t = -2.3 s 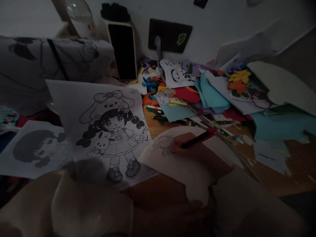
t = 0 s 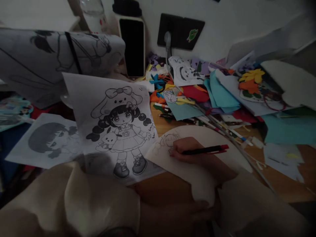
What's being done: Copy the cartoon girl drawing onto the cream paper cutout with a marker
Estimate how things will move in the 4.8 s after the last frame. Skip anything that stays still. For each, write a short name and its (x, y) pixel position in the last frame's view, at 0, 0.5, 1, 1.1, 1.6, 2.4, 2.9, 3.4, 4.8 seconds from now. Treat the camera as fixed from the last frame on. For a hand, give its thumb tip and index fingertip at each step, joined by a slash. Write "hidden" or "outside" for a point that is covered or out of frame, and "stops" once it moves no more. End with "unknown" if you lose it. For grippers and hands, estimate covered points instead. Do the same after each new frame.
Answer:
black and red marker pen: (201, 151) (201, 150) (206, 146) (214, 142) (208, 142) (206, 142) (207, 142) (200, 148) (209, 143)
left hand: (185, 236)/(181, 233) outside/(181, 236) (182, 236)/(179, 233) (183, 236)/(179, 232) (183, 236)/(180, 232) (174, 199)/(172, 196) unknown
right hand: (173, 153)/(187, 156) (173, 155)/(187, 158) (181, 149)/(194, 153) (185, 147)/(199, 150) (182, 147)/(196, 150) (182, 150)/(196, 152) (183, 151)/(197, 151) (175, 153)/(188, 155) (184, 151)/(199, 151)

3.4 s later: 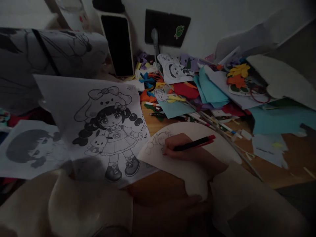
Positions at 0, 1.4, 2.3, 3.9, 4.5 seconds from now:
black and red marker pen: (190, 145) (199, 139) (199, 137) (188, 142) (190, 140)
left hand: (184, 219)/(184, 209) (178, 232)/(177, 228) (178, 236)/(178, 232) (180, 232)/(177, 229) (180, 229)/(177, 224)
right hand: (166, 151)/(179, 153) (176, 148)/(190, 148) (174, 148)/(187, 148) (166, 152)/(180, 151) (169, 151)/(182, 150)

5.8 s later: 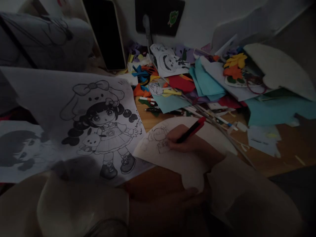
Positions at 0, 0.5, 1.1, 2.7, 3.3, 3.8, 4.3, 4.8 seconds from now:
black and red marker pen: (188, 133) (188, 132) (188, 147) (197, 134) (196, 135) (196, 135) (192, 144) (189, 149)
left hand: (176, 224)/(173, 219) (177, 223)/(175, 220) (176, 223)/(175, 219) (175, 221)/(170, 207) (173, 224)/(172, 217) (172, 224)/(173, 218) unknown
right hand: (167, 145)/(183, 141) (164, 146)/(176, 146) (163, 150)/(174, 153) (173, 144)/(187, 146) (173, 145)/(189, 144) (174, 147)/(188, 145) (166, 152)/(179, 153) (162, 157)/(176, 158)

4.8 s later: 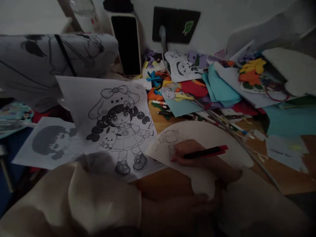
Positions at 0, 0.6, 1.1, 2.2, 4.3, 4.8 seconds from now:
black and red marker pen: (201, 153) (209, 140) (208, 141) (200, 145) (203, 145) (203, 143)
left hand: (181, 226)/(181, 226) (179, 228)/(178, 223) (179, 226)/(179, 225) (180, 224)/(179, 223) (183, 219)/(178, 209) (179, 207)/(170, 202)
right hand: (174, 159)/(187, 161) (186, 151)/(200, 153) (185, 152)/(200, 153) (174, 156)/(183, 154) (181, 153)/(195, 154) (183, 153)/(196, 153)

